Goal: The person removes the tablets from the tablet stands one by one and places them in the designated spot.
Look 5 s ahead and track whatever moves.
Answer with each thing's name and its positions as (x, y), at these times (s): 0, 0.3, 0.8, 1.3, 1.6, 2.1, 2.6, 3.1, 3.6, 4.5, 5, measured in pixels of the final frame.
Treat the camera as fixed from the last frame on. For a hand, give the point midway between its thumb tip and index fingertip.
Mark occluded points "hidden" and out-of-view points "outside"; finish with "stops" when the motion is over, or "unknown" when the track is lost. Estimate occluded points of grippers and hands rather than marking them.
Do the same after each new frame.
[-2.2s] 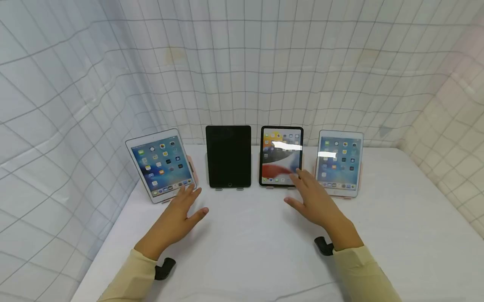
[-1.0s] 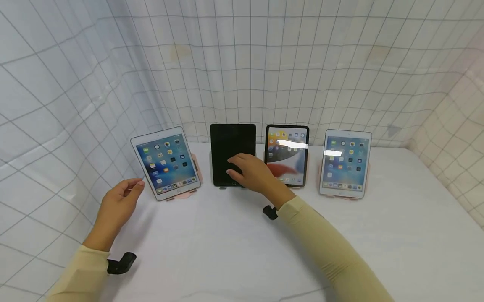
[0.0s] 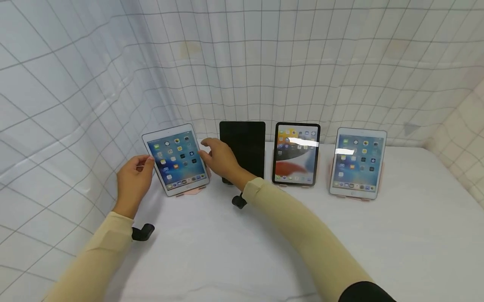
white tablet with blue screen: (177, 160) (177, 160) (176, 161) (177, 161) (177, 160) (180, 162) (177, 178) (175, 193) (173, 209) (169, 229) (171, 235)
left hand: (143, 157) (142, 154) (144, 157) (144, 157) (145, 156) (147, 155) (143, 164) (144, 177) (145, 190) (144, 210) (148, 216)
right hand: (192, 147) (190, 143) (190, 144) (190, 144) (191, 144) (195, 146) (193, 159) (190, 174) (191, 190) (189, 210) (192, 217)

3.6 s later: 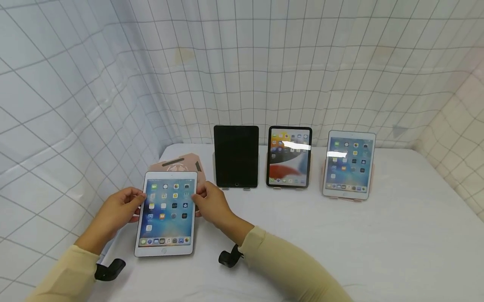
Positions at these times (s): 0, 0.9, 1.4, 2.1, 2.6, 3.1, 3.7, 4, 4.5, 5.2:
white tablet with blue screen: (167, 213) (164, 234) (165, 240) stops
left hand: (139, 195) (138, 215) (142, 221) (143, 224) (144, 224) (142, 224) (161, 203) (178, 185) (196, 160) (204, 146)
right hand: (186, 194) (184, 214) (187, 222) (189, 223) (189, 223) (188, 222) (209, 194) (235, 171) (253, 151) (251, 141)

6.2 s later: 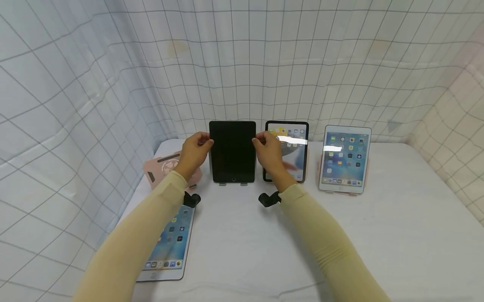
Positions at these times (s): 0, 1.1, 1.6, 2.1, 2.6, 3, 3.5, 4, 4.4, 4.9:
black tablet with dark screen: (233, 152) (232, 158) (232, 168) (234, 178) (232, 193) (229, 203) (228, 216) (227, 226) stops
left hand: (204, 139) (202, 145) (203, 152) (204, 161) (201, 175) (200, 184) (201, 195) (200, 206) (200, 208) (204, 196)
right hand: (246, 138) (247, 142) (248, 151) (249, 160) (247, 173) (244, 182) (243, 196) (243, 205) (244, 207) (250, 199)

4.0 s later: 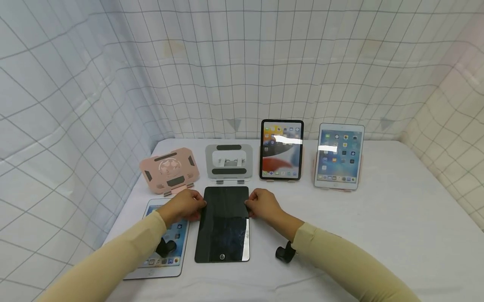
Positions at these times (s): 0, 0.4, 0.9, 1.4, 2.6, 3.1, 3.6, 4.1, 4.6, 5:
black tablet with colorful screen: (281, 149) (281, 149) (281, 149) (281, 149) (281, 151) (281, 151) (282, 150) (283, 146) (283, 164) (281, 177)
left hand: (197, 205) (197, 206) (201, 195) (228, 162) (253, 131) (255, 132) (256, 132) (256, 129) (253, 145) (252, 156)
right hand: (240, 202) (241, 205) (246, 196) (290, 158) (296, 132) (295, 134) (296, 134) (298, 130) (297, 146) (297, 158)

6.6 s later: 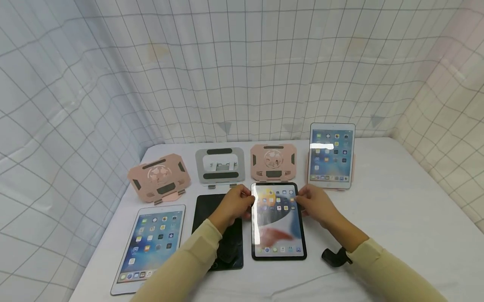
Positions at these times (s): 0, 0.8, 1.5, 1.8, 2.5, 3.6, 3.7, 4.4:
left hand: (246, 196) (245, 204) (244, 205) (244, 201) (282, 167) (303, 141) stops
right hand: (288, 197) (287, 204) (288, 205) (298, 193) (346, 157) (344, 141) (345, 142) (349, 141)

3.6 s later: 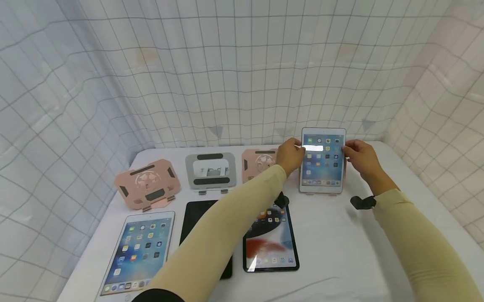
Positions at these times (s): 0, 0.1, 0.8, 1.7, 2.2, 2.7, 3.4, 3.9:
white tablet with blue screen: (322, 160) (322, 160) (325, 160) (331, 168) (330, 187) (335, 206) (339, 228) (340, 236)
left hand: (294, 146) (294, 146) (295, 146) (300, 154) (297, 171) (300, 188) (301, 209) (298, 218)
right hand: (335, 145) (336, 146) (340, 145) (348, 153) (344, 168) (345, 184) (343, 205) (343, 215)

